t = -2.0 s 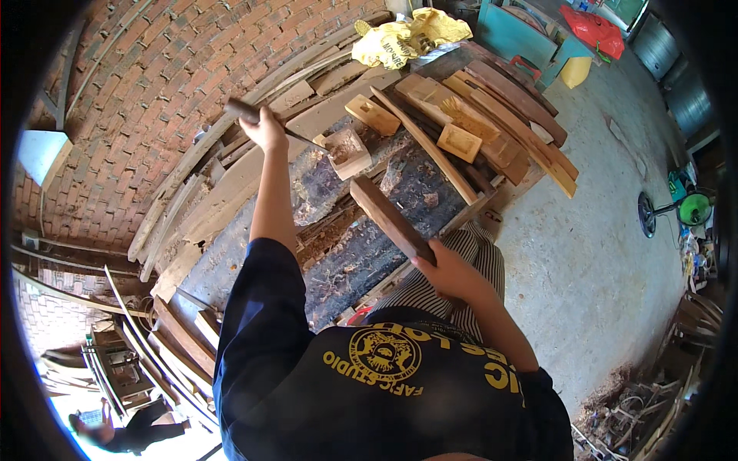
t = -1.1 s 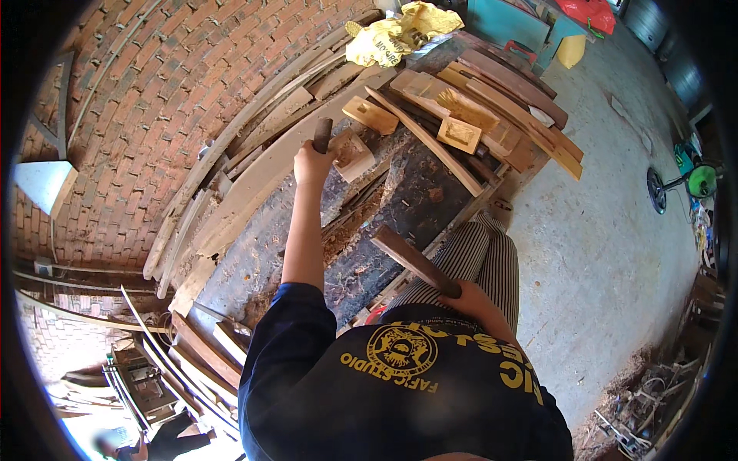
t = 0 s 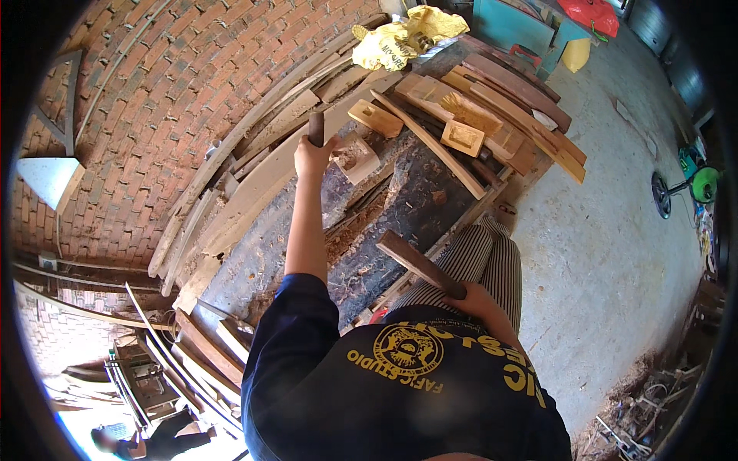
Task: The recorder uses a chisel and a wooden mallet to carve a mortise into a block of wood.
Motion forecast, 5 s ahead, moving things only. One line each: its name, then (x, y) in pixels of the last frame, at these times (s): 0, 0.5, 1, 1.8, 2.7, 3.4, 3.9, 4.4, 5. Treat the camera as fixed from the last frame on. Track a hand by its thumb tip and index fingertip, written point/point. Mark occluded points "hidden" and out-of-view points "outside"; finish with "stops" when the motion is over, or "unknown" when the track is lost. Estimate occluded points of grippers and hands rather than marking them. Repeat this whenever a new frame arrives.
chisel with round wooden handle: (316, 133) (332, 140) (361, 156) (347, 208) (439, 338) (444, 342) (451, 345) (452, 343) (338, 376)
long dark wooden mallet: (423, 266) (424, 265) (422, 264) (461, 282) (470, 276) stops
hollowed square wood block: (355, 159) (357, 158) (353, 141) (385, 224) (395, 225) stops
left hand: (337, 141)/(315, 144) (341, 153)/(333, 144) (350, 161)/(357, 145) (363, 217)/(350, 210) (384, 430)/(389, 421) (394, 437)/(399, 438) (398, 438)/(401, 446) (382, 449)/outside (377, 414)/(391, 393)
right hand: (445, 302)/(456, 291) (445, 302)/(455, 292) (444, 302)/(455, 291) (485, 313)/(495, 305) (500, 306)/(510, 296) (496, 304)/(506, 297) stops

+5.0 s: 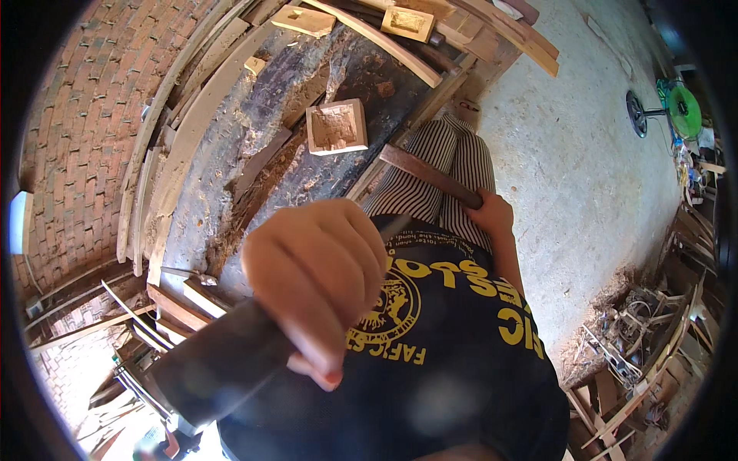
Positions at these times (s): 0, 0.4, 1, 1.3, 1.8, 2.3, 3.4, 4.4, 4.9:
chisel with round wooden handle: (254, 340) (233, 152) (272, 119) (267, 119) (346, 105) (454, 141) (453, 157) (459, 148) (451, 139)
long dark wooden mallet: (432, 176) (436, 176) (438, 175) (438, 174) (440, 173) (475, 193) (448, 167) (480, 191) (507, 191)
left hand: (320, 385)/(329, 358) (256, 125)/(253, 125) (291, 105)/(277, 101) (295, 108)/(276, 102) (369, 115)/(340, 96) (456, 149)/(454, 123) (463, 163)/(462, 135) (468, 167)/(469, 137) (464, 159)/(463, 130)
right hand: (467, 207)/(478, 199) (468, 207)/(481, 200) (468, 206)/(482, 199) (469, 207)/(482, 200) (471, 206)/(483, 197) (473, 208)/(486, 199) (473, 205)/(490, 194) (474, 206)/(488, 193) (502, 213)/(507, 212)

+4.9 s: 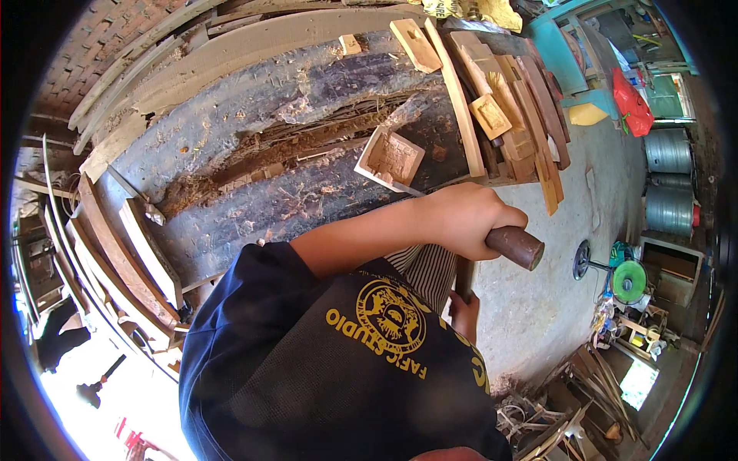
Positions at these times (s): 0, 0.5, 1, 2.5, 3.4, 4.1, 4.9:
chisel with round wooden handle: (490, 235) (492, 223) (491, 219) (492, 215) (491, 209) (481, 214) (490, 243)
long dark wooden mallet: (464, 277) (606, 291) (645, 356) (606, 270) (555, 227) (621, 262) (631, 294)
left hand: (490, 254)/(504, 235) (493, 240)/(504, 222) (493, 237)/(503, 218) (496, 231)/(504, 214) (493, 224)/(501, 207) (483, 230)/(494, 211) (486, 252)/(500, 235)
right hand: (452, 292)/(454, 293) (536, 352)/(551, 327) (559, 375)/(589, 328) (533, 350)/(552, 322) (516, 324)/(534, 304) (549, 337)/(560, 306) (572, 340)/(576, 306)

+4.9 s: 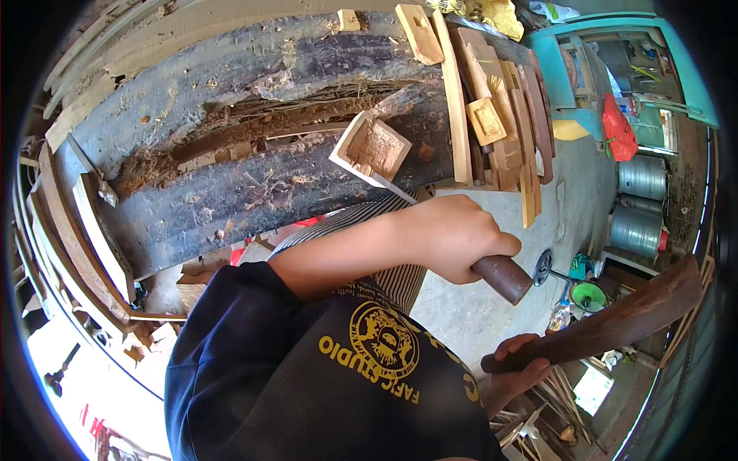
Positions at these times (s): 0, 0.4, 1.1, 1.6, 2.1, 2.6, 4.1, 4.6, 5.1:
chisel with round wooden handle: (479, 260) (491, 235) (488, 239) (490, 248) (505, 176) (340, 122) (367, 135) (388, 106) (396, 120)
long dark wooden mallet: (611, 323) (618, 320) (559, 267) (563, 295) (544, 301) (514, 298) (504, 290) (499, 292) (497, 295)
hollowed square wood block: (371, 150) (371, 150) (371, 150) (371, 150) (371, 150) (367, 146) (429, 113) (430, 138) (426, 156)
left hand: (474, 268)/(491, 253) (490, 251)/(501, 232) (483, 249)/(494, 233) (482, 254)/(494, 241) (509, 204)/(507, 183) (363, 151)/(325, 120) (371, 135)/(421, 101) (395, 150)/(410, 98) (389, 142)/(417, 106)
right hand: (551, 363)/(553, 327) (557, 363)/(562, 324) (501, 343)/(515, 319) (496, 355)/(512, 327) (489, 350)/(492, 328) (477, 338)/(469, 326) (468, 330)/(458, 321) (462, 331)/(454, 322) (460, 330)/(453, 325)

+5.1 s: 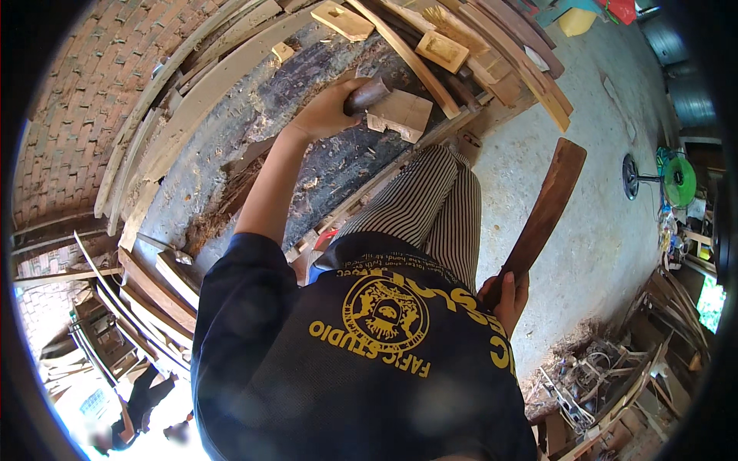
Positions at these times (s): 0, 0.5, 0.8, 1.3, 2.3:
chisel with round wooden handle: (357, 100) (326, 129) (370, 180) (382, 198) (463, 101)
long dark wooden mallet: (542, 217) (523, 203) (527, 213) (523, 213) (631, 248)
left hand: (363, 121)/(368, 79) (373, 139)/(349, 117) (401, 168)/(386, 156) (407, 179)/(401, 173) (479, 110)/(474, 86)
right hand: (510, 269)/(508, 266) (499, 263)/(495, 264) (501, 267)/(497, 269) (496, 268)/(493, 268) (559, 296)/(570, 265)

